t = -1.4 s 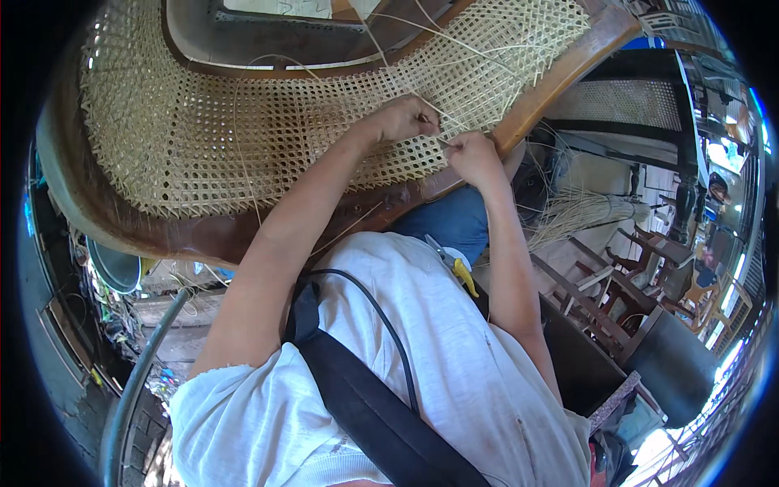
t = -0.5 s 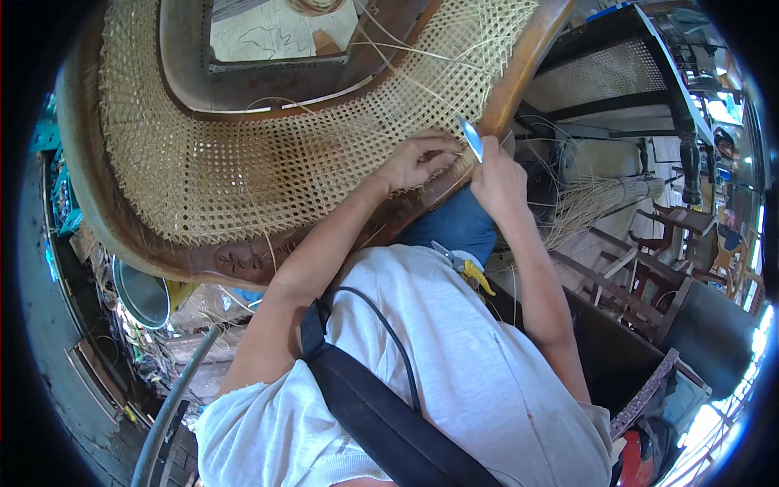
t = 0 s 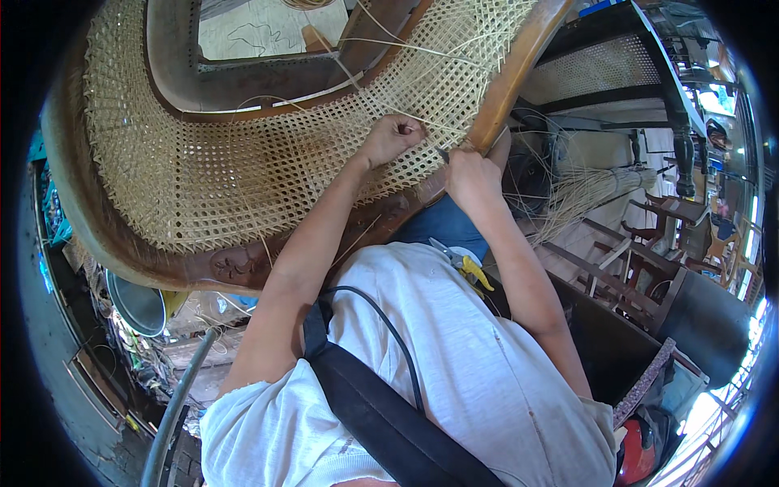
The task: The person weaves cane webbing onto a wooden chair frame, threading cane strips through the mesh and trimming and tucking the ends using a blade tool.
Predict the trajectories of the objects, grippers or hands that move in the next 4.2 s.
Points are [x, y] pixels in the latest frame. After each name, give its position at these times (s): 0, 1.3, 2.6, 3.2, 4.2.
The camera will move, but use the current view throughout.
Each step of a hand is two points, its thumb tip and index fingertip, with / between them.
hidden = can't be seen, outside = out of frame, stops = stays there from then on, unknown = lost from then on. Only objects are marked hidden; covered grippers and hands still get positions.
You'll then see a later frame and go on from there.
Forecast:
metal blade-like caning tool: [443, 155] [465, 142] [455, 153] [504, 130] [440, 141]
yellow-handled snips: [465, 265] [465, 265] [465, 265] [465, 265] [498, 233]
short thin cane strip: [428, 124] [442, 143] [435, 127] [462, 147] [470, 145]
left hand: [422, 135]/[421, 135] [440, 156]/[444, 143] [430, 143]/[432, 142] [432, 156]/[433, 148] [453, 150]/[450, 148]
right hand: [455, 168]/[457, 165] [474, 159]/[479, 147] [462, 165]/[467, 165] [503, 150]/[509, 143] [481, 226]/[470, 196]

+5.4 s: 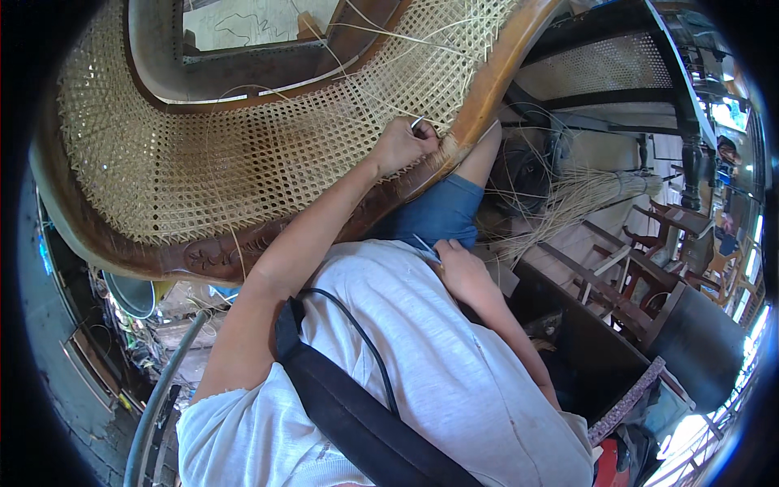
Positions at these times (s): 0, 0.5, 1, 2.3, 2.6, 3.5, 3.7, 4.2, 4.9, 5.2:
metal blade-like caning tool: [416, 125] [406, 127] hidden [251, 115] [257, 112] [263, 117] [264, 118] [313, 111] [464, 111] [399, 158]
yellow-handled snips: [433, 256] [423, 243] [439, 248] [340, 142] [416, 240] [432, 251] stops
long thin cane strip: [234, 234] [234, 234] [234, 234] [281, 96] [271, 93] [248, 90] [252, 91] [250, 95] [225, 319] [248, 268]
short thin cane strip: [438, 131] [433, 132] [425, 121] hidden hidden hidden hidden hidden hidden hidden
left hand: [434, 144]/[430, 146] [435, 138]/[431, 143] [408, 137]/[399, 133] [281, 92]/[268, 92] [279, 87]/[263, 86] [279, 87]/[268, 91] [280, 89]/[269, 94] [264, 91]/[261, 94] [347, 151]/[349, 147] [363, 159]/[366, 159]
right hand: [437, 260]/[443, 250] [437, 255]/[430, 229] [439, 254]/[433, 237] [320, 142]/[323, 134] [429, 252]/[424, 231] [295, 97]/[292, 95] [296, 97]/[295, 97] [295, 108]/[287, 101] [474, 70]/[454, 69] [373, 164]/[372, 165]

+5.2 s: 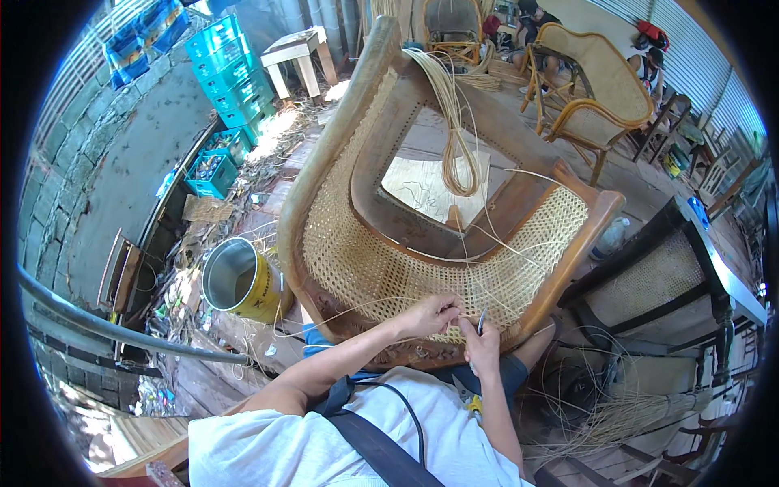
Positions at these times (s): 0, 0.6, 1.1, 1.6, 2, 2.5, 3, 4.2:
metal blade-like caning tool: [481, 324] [612, 371] [502, 389] [452, 321] [458, 295] [443, 284] [437, 216] [458, 224]
long thin cane strip: [392, 301] [497, 258] [483, 256] [398, 237] [348, 269] [349, 282] [358, 301] [365, 308]
left hand: [460, 313]/[461, 315] [417, 207]/[406, 202] [462, 167]/[464, 153] [444, 286]/[444, 287] [439, 273]/[438, 273] [431, 257]/[428, 259] [433, 257]/[428, 259] [431, 253]/[430, 253]
right hand: [463, 321]/[462, 323] [603, 361]/[603, 360] [517, 358]/[517, 363] [451, 292]/[450, 294] [448, 292]/[450, 299] [445, 291]/[447, 291] [431, 219]/[433, 223] [451, 207]/[449, 213]

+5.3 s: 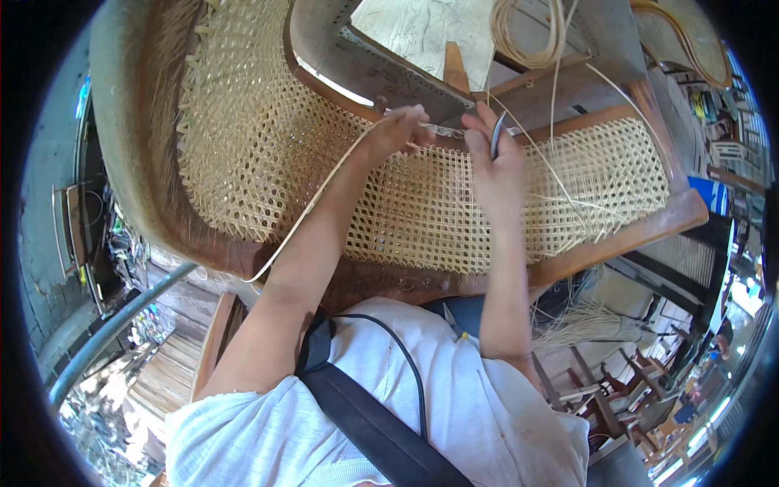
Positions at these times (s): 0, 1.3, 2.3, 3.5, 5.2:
metal blade-like caning tool: [497, 136] [441, 165] hidden [449, 142] [508, 255]
long thin cane strip: [314, 201] [328, 160] [331, 157] [309, 145] [586, 85]
left hand: [419, 107]/[427, 116] [423, 124]/[417, 122] [422, 139]/[419, 132] [403, 130]/[398, 115] unknown
right hand: [471, 133]/[476, 116] [435, 173]/[439, 173] [435, 159]/[434, 159] [429, 150]/[434, 140] [525, 229]/[508, 242]

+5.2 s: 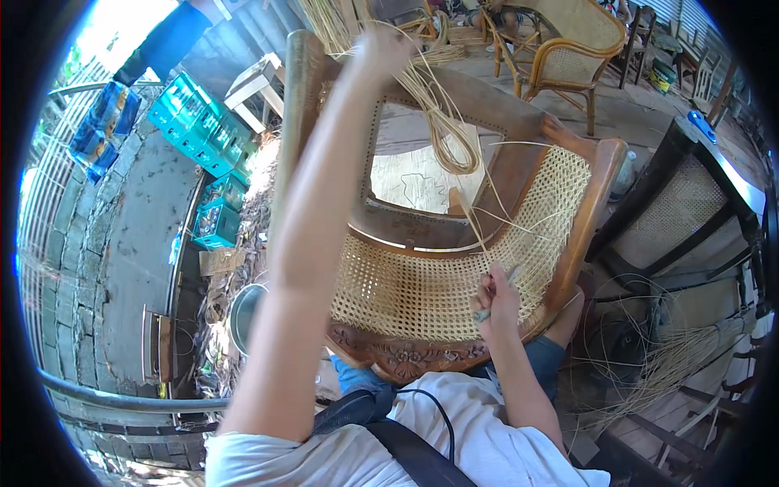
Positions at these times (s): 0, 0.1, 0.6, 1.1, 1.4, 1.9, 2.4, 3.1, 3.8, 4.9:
metal blade-like caning tool: [499, 290] [492, 279] [468, 235] [446, 269] [445, 265] [444, 259] [443, 253] [451, 272] [450, 275] [488, 260]
long thin cane strip: [450, 164] [476, 166] [438, 206] [431, 219] [438, 216] [444, 219] [432, 214] [414, 216] stops
left hand: [319, 16]/[312, 35] [447, 134]/[433, 141] [445, 221]/[444, 223] [433, 251]/[430, 251] [435, 252]/[433, 250] [438, 262]/[436, 260] [439, 257]/[432, 255] [442, 256]/[438, 257] [443, 257]/[440, 257] [457, 267]/[460, 267]
right hand: [500, 266]/[495, 281] [492, 251]/[488, 265] [451, 232]/[448, 240] [451, 274]/[454, 272] [446, 268]/[449, 264] [451, 270]/[456, 270] [445, 265]/[450, 264] [459, 278]/[463, 274] [456, 272]/[461, 271] [479, 273]/[482, 265]

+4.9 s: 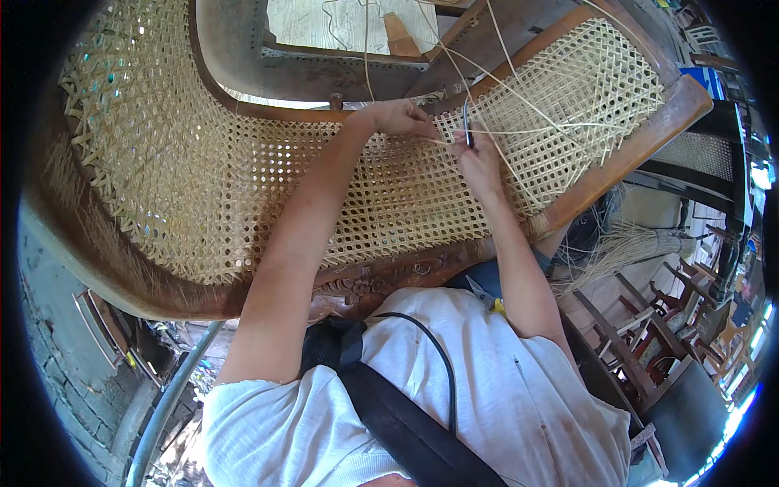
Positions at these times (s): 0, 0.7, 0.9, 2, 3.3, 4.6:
metal blade-like caning tool: [469, 131] [420, 145] [418, 146] [452, 121] [429, 137] [455, 157]
left hand: [422, 135]/[424, 133] [407, 118]/[402, 120] [409, 122]/[403, 122] [429, 133]/[428, 136] [413, 138]/[412, 132] [374, 106]/[361, 93]
right hand: [455, 147]/[458, 135] [428, 152]/[433, 147] [426, 152]/[432, 149] [449, 140]/[455, 127] [429, 153]/[445, 147] [471, 182]/[473, 172]

